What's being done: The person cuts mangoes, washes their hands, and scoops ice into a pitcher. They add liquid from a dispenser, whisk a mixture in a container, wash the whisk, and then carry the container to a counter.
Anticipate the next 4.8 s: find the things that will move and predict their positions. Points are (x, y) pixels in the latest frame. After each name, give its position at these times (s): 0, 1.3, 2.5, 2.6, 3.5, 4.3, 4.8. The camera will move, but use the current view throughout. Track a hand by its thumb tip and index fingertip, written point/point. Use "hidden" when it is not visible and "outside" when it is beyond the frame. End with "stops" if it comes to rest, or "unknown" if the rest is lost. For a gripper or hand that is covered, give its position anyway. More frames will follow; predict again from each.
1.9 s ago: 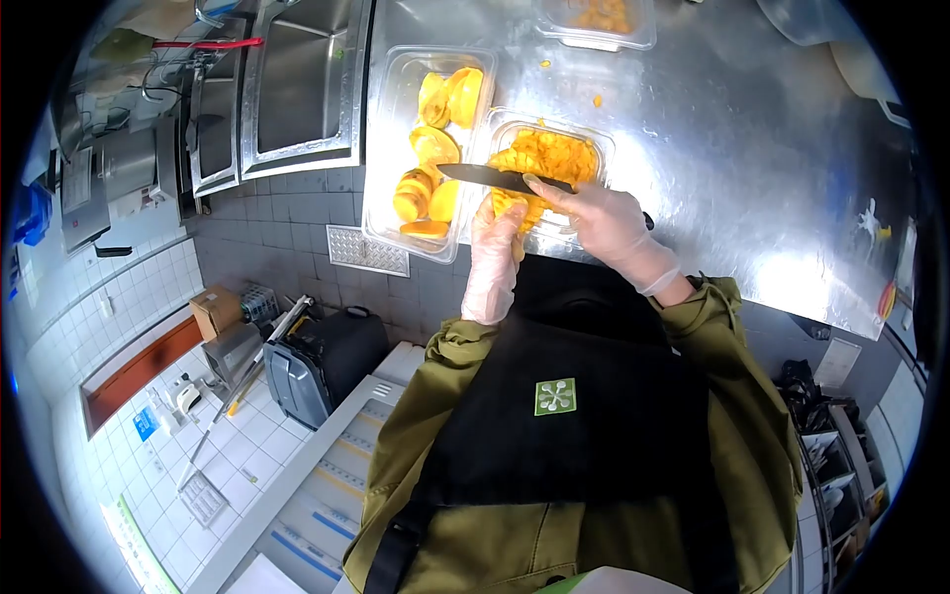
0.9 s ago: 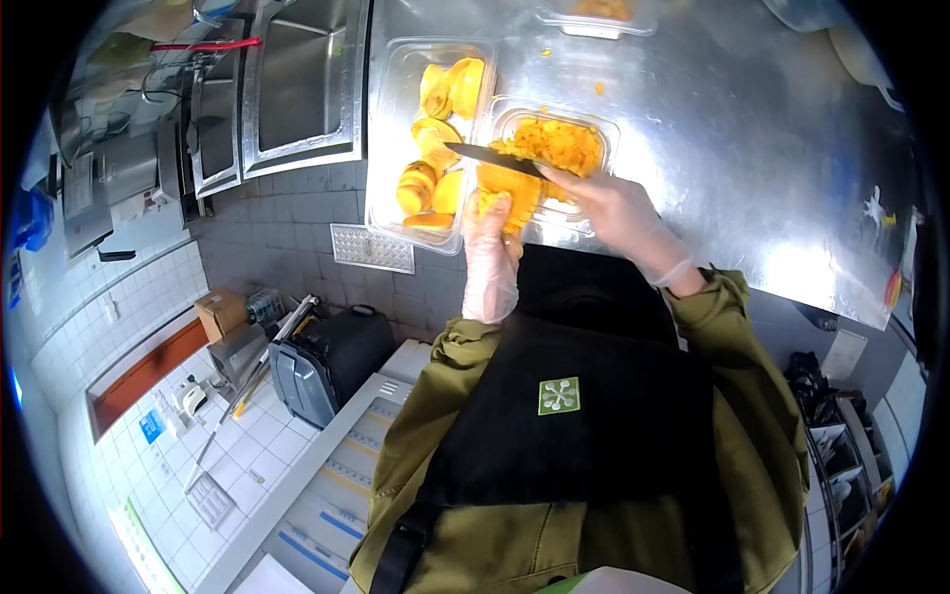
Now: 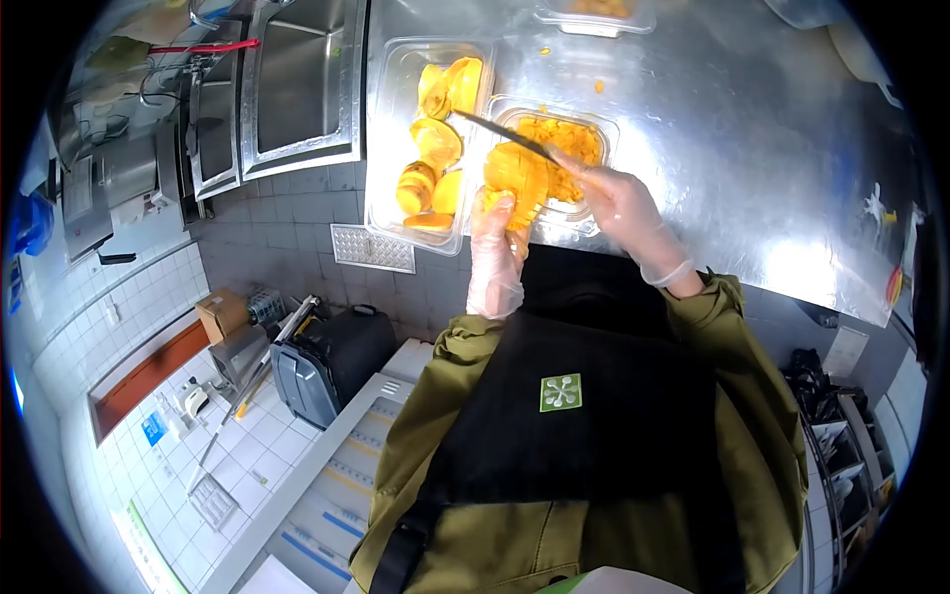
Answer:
black kitchen knife: (540, 150) (515, 177) (520, 169) (519, 164) (520, 141) (541, 136) (570, 128)
peeled mango: (515, 181) (512, 165) (499, 157) (501, 158) (502, 172) (509, 171) (520, 154)
left hand: (509, 198)/(504, 166) (520, 199)/(513, 167) (508, 175)/(504, 148) (513, 178)/(508, 149) (516, 189)/(504, 159) (502, 191)/(498, 161) (468, 138)/(492, 125)
right hand: (581, 190)/(558, 158) (558, 196)/(500, 174) (559, 208)/(533, 173) (558, 205)/(530, 169) (550, 181)/(519, 147) (569, 176)/(554, 140) (556, 154)/(557, 160)

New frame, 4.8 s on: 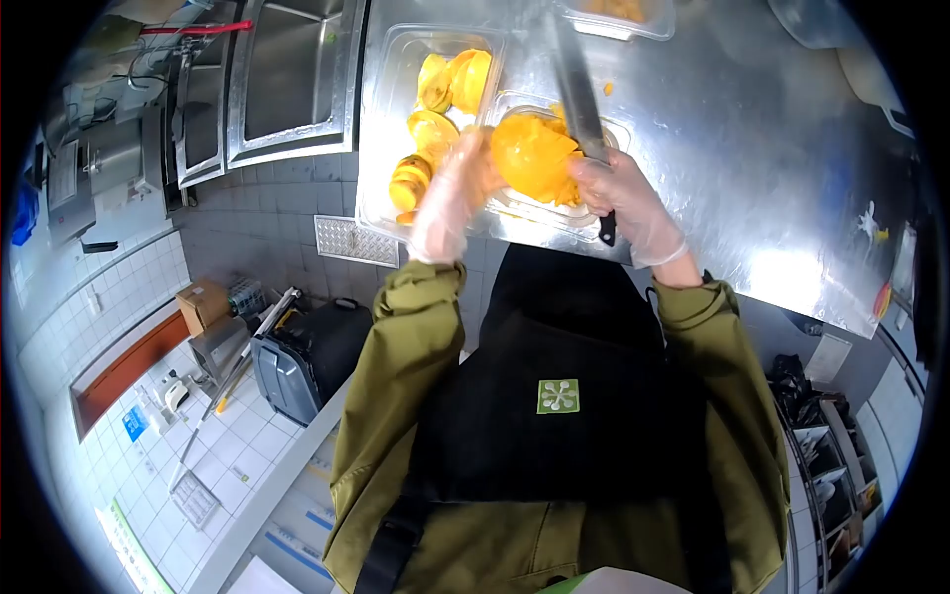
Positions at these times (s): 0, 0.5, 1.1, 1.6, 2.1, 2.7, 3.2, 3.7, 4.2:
black kitchen knife: (589, 134) (585, 154) (545, 165) (539, 166) (547, 164) (574, 148) (568, 179) (559, 162) (563, 182)
peeled mango: (533, 156) (518, 149) (507, 162) (511, 175) (519, 175) (545, 180) (542, 185) (534, 187) (508, 175)
left hand: (479, 136)/(502, 123) (500, 157)/(503, 139) (525, 175)/(512, 149) (513, 180)/(506, 153) (524, 180)/(522, 148) (552, 198)/(556, 179) (536, 178)/(542, 157) (533, 187)/(542, 172) (493, 171)/(498, 151)
right hand: (574, 160)/(572, 165) (594, 186)/(582, 179) (583, 197)/(551, 166) (580, 201)/(559, 175) (588, 196)/(561, 167) (607, 182)/(578, 151) (617, 206)/(581, 177) (601, 194)/(566, 162) (598, 219)/(578, 189)

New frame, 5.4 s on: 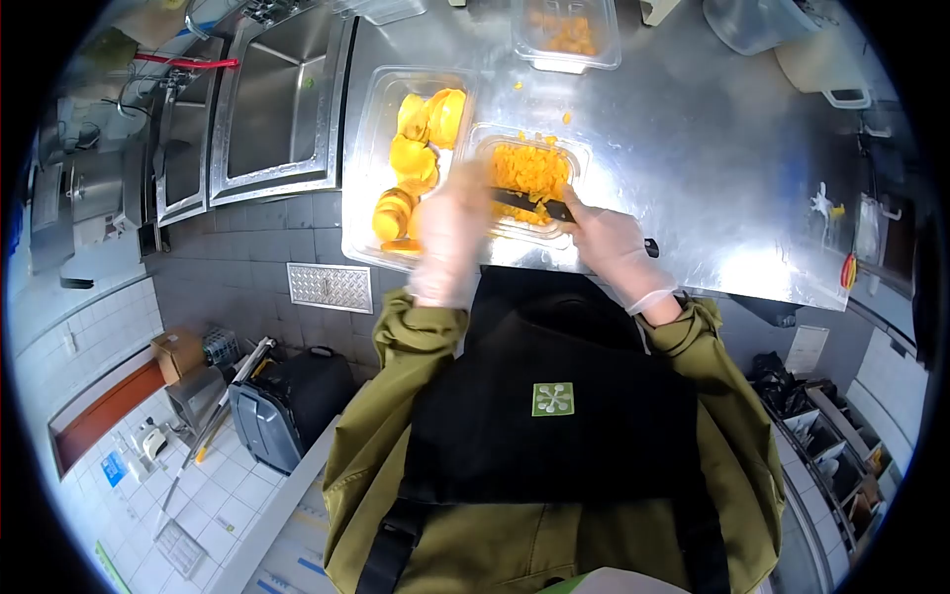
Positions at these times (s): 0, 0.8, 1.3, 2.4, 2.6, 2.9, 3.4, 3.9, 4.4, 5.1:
black kitchen knife: (561, 212) (575, 222) (560, 208) (495, 178) stops
left hand: (486, 183)/(477, 176) (546, 152)/(546, 143) (510, 195)/(515, 193) (195, 77)/(214, 70) (208, 64)/(227, 57) (239, 38)/(259, 39) (223, 50)/(244, 41) (250, 51)/(260, 49) (274, 54)/(276, 52) (236, 76)/(234, 83)
right hand: (572, 227)/(567, 188) (576, 238)/(578, 226) (557, 223)/(551, 197) outside outside (267, 14)/(286, 7) (246, 38)/(238, 47) (243, 48)/(234, 55) (235, 57)/(240, 55) outside

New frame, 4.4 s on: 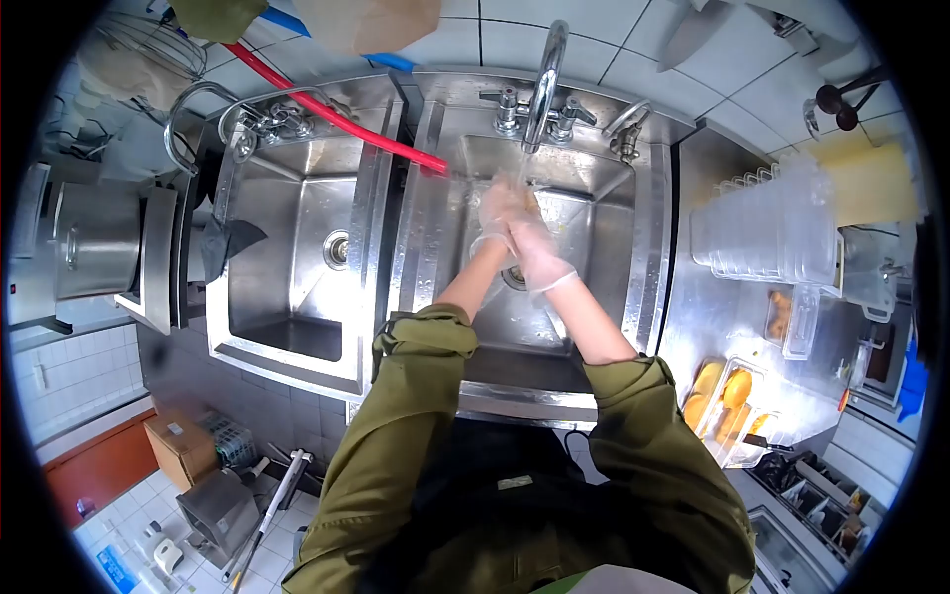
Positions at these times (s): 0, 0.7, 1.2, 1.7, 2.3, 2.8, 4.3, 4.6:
chrome faucet handle: (574, 113) (575, 110) (569, 137) (569, 137) hidden hidden hidden hidden
left hand: (526, 197)/(524, 193) (508, 232)/(501, 243) (515, 256)/(502, 269) (364, 356)/(379, 327) (49, 396)/(44, 391) unknown
right hand: (512, 194)/(506, 186) (583, 110)/(584, 112) (578, 204)/(582, 206) (425, 300)/(431, 303) (127, 368)/(139, 370) (77, 335)/(84, 336) (78, 359)/(82, 357) (75, 347)/(79, 342)

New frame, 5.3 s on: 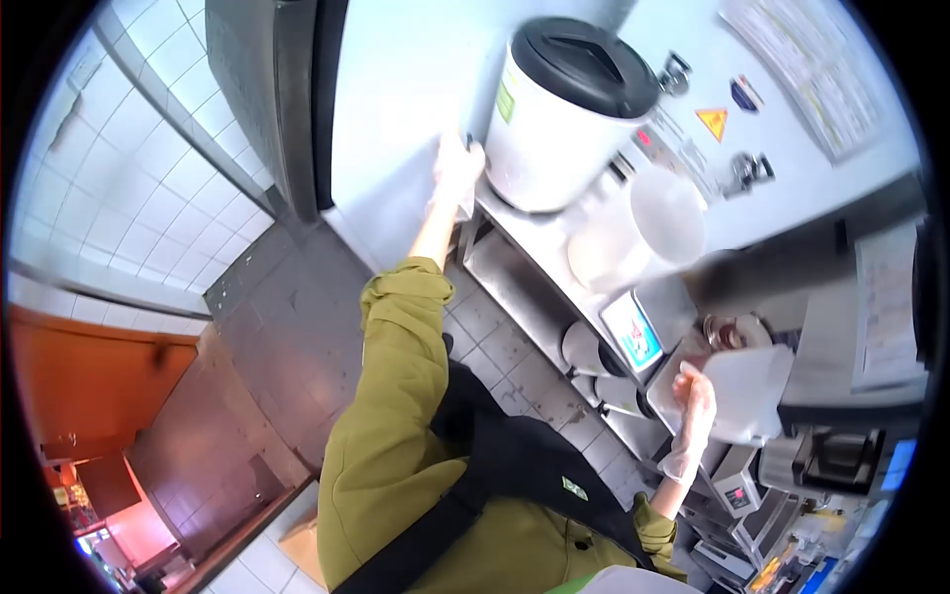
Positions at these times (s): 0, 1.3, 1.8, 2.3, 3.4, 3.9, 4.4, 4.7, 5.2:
round black urn lid: (585, 67) (714, 200) (672, 207) (670, 225) (656, 422) (645, 373) (665, 338) (663, 325) (669, 305)
large translucent plastic pitcher: (635, 233) (635, 233) (635, 233) (635, 233) (702, 233) (733, 283) (717, 243) (700, 219) (688, 212)
digital scale with blue panel: (647, 321) (647, 321) (647, 321) (647, 321) (647, 321) (647, 321) (644, 307) (642, 297) (636, 269)
left hand: (475, 143)/(455, 128) (478, 91)/(488, 75) (577, 142)/(581, 105) (568, 86)/(569, 68) (684, 264)/(663, 271) (716, 281)/(700, 288) (701, 245)/(685, 251) (682, 226)/(668, 236) (661, 231)/(656, 233)
right hand: (699, 378)/(686, 372) (737, 208)/(750, 195) (689, 225)/(701, 201) (672, 270)/(674, 288) (655, 469)/(645, 462) (676, 388)/(666, 374) (695, 349)/(677, 335) (692, 336)/(675, 324) (687, 323)/(669, 304)

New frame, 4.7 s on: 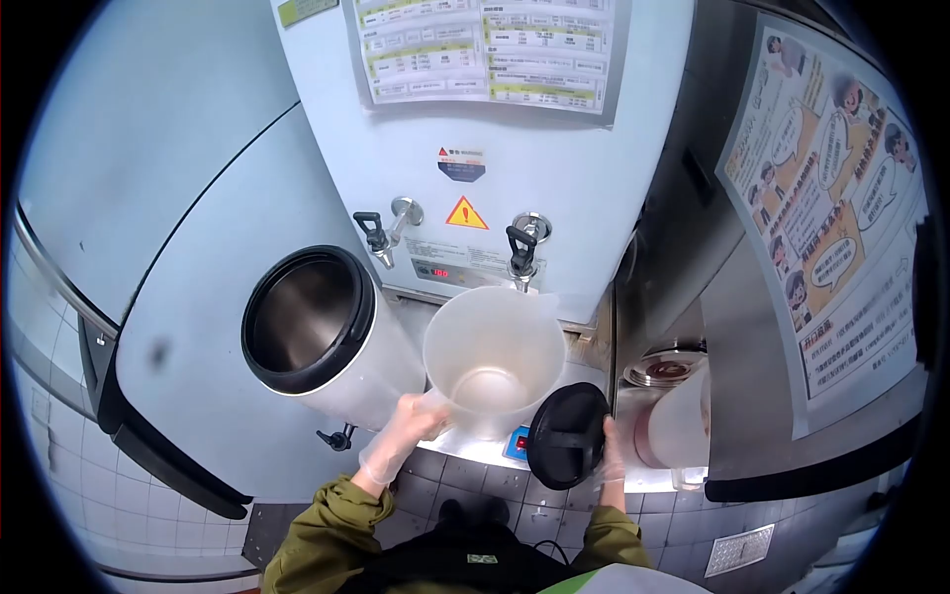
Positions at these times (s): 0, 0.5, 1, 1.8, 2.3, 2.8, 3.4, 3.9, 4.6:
round black urn lid: (567, 435) (553, 421) (572, 436) (579, 390) (616, 347) (618, 331) stops
digital scale with blue panel: (524, 431) (488, 424) (497, 423) stops
left hand: (449, 409)/(449, 422) (442, 420)/(439, 425) (452, 411)/(452, 405) (438, 425)/(424, 405) (446, 434)/(441, 422) (442, 439)/(435, 418) (432, 443)/(424, 420) (415, 451)/(412, 429) (409, 444)/(405, 423)
right hand: (609, 417)/(591, 412) (590, 417)/(566, 406) (592, 464)/(585, 453) (592, 419)/(582, 406) (615, 371)/(614, 357) (619, 375)/(599, 353) (612, 407)/(601, 403) (636, 355)/(646, 362) (592, 404)/(596, 405)

